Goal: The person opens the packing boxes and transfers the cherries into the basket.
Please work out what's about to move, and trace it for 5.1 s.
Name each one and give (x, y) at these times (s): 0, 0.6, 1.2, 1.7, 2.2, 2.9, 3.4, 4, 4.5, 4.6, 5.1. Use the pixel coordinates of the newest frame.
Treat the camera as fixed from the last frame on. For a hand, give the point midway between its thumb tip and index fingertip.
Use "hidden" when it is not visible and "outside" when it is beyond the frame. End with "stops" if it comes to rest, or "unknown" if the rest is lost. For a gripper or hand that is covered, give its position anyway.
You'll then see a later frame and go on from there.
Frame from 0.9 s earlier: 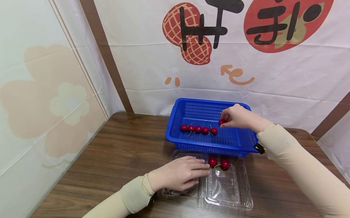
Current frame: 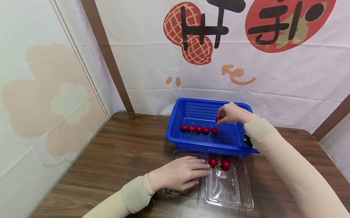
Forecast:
red cherry with stem: (219, 120) (220, 122) (222, 125) (221, 129) (220, 130) stops
right hand: (211, 122) (211, 123) (213, 126) (213, 129) (213, 131) (212, 131) (212, 131) (212, 131) (212, 129) (212, 128) (213, 124)

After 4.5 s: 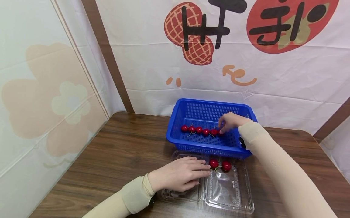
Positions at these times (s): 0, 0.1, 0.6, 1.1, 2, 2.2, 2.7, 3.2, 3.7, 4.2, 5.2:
right hand: (212, 130) (212, 129) (214, 125) (216, 123) (222, 129) (223, 133) (224, 140) (225, 149) (224, 159) (223, 166) (221, 168)

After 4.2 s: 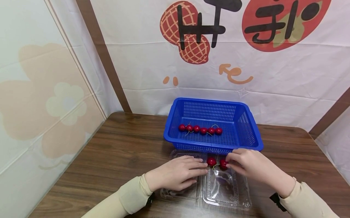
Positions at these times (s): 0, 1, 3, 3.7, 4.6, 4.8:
red cherry with stem: (224, 164) (224, 164) (226, 169) (229, 168) (234, 164) (235, 161)

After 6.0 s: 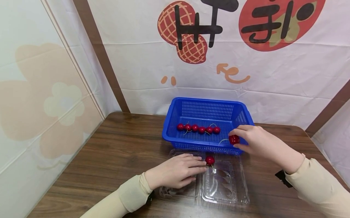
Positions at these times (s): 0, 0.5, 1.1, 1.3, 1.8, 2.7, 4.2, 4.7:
red cherry with stem: (234, 139) (231, 130) (227, 124) (226, 122) (225, 119) (220, 117) (222, 121) (224, 123)
right hand: (224, 142) (222, 133) (217, 126) (216, 124) (216, 121) (210, 120) (214, 122) (216, 125)

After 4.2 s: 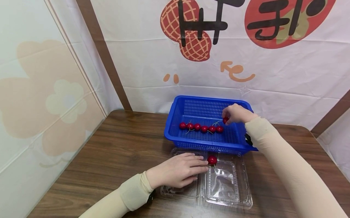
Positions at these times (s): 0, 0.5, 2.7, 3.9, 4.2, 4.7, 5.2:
red cherry with stem: (226, 121) (227, 123) (227, 130) stops
right hand: (217, 122) (219, 124) (219, 130) (219, 125) (220, 123) stops

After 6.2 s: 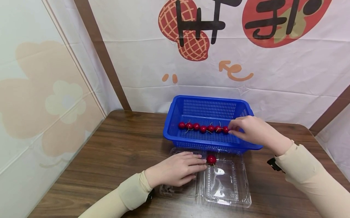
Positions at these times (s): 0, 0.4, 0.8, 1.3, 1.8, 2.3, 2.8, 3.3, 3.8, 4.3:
red cherry with stem: (211, 159) (211, 159) (211, 159) (211, 159) (211, 159) (211, 159) (211, 159) (216, 164) stops
right hand: (221, 133) (219, 140) (216, 147) (211, 157) (210, 160) (207, 160) (206, 160) (207, 164) stops

